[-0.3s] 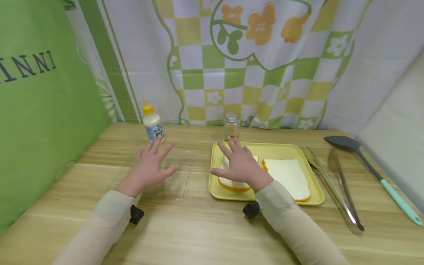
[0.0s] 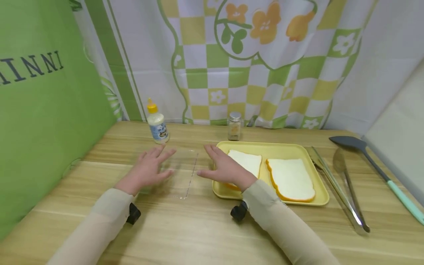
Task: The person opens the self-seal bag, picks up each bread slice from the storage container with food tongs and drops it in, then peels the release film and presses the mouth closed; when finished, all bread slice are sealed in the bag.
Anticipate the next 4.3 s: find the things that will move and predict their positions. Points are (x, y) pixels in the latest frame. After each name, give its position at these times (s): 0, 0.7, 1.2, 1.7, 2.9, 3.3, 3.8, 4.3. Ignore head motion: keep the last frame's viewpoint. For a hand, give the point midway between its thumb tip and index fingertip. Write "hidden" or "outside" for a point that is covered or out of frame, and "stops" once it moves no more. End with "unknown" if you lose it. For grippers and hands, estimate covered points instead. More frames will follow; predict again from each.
left hand: (178, 159) (182, 167) (182, 173) (179, 174) (170, 159) (164, 155) (173, 164) (175, 165)
right hand: (205, 158) (190, 165) (193, 171) (193, 171) (194, 171) (194, 171) (194, 164) (226, 156)

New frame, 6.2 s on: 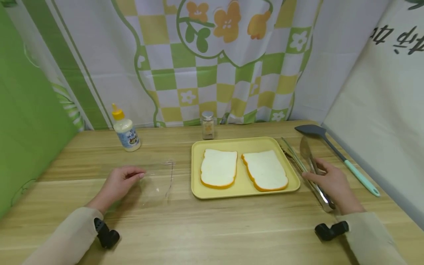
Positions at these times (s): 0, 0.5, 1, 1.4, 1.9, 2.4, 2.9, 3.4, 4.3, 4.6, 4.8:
metal food tongs: (309, 173) (305, 166) (289, 164) (274, 166) (258, 169) (252, 167) (251, 169) (246, 170) (238, 167) (231, 168) (223, 175)
white bread slice with orange crust: (219, 169) (219, 169) (219, 169) (219, 169) (219, 169) (219, 169) (217, 170) (211, 174) (210, 172) (208, 168) (205, 164)
right hand: (310, 164) (307, 160) (291, 157) (277, 160) (259, 163) (254, 162) (253, 163) (247, 164) (243, 162) (235, 164) (228, 169)

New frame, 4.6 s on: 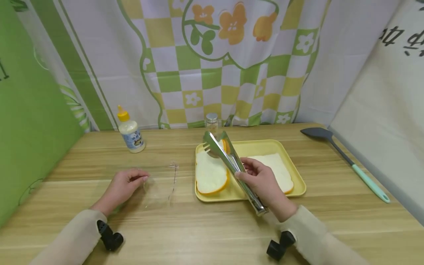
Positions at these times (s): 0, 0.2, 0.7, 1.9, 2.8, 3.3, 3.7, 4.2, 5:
metal food tongs: (236, 171) (227, 177) (225, 191) (246, 174) (260, 176) (260, 180) (262, 178) (241, 181) (226, 188)
white bread slice with orange crust: (212, 170) (210, 166) (204, 164) (217, 168) (222, 165) (220, 171) (223, 166) (200, 172) (184, 186)
right hand: (240, 166) (232, 171) (227, 185) (251, 172) (266, 176) (267, 181) (269, 178) (247, 180) (231, 184)

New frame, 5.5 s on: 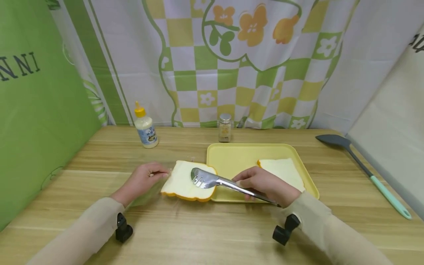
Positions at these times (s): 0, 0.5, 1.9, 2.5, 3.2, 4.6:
metal food tongs: (233, 186) (230, 186) (219, 188) (223, 185) (221, 184) (218, 182)
white bread slice with orange crust: (190, 180) (189, 182) (180, 182) (182, 174) (181, 173) (179, 172)
left hand: (173, 174) (173, 174) (174, 169) (170, 167) stops
right hand: (237, 183) (235, 184) (225, 185) (228, 182) (224, 181) (222, 181)

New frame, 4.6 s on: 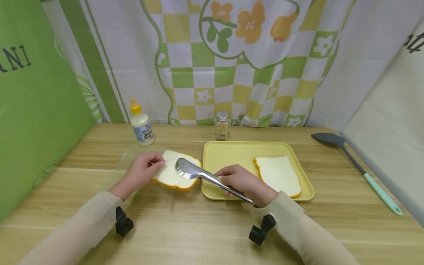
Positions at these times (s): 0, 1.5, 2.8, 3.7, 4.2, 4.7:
clear self-seal plastic bag: (152, 175) (158, 176) (161, 179) (157, 173) (155, 172) (154, 171)
metal food tongs: (215, 180) (205, 179) (201, 181) (206, 177) (204, 180) (199, 180)
white bread slice with orange crust: (176, 170) (169, 171) (164, 177) (156, 168) (151, 164) (148, 164)
right hand: (219, 179) (210, 178) (207, 179) (211, 176) (207, 176) (203, 176)

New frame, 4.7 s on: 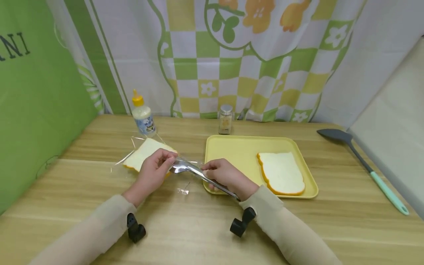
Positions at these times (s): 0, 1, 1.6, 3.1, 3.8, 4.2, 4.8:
metal food tongs: (202, 175) (201, 174) (202, 173) (317, 169) (323, 165) (319, 167) (317, 176)
right hand: (206, 172) (204, 169) (205, 170) (320, 165) (326, 163) (322, 162) (321, 172)

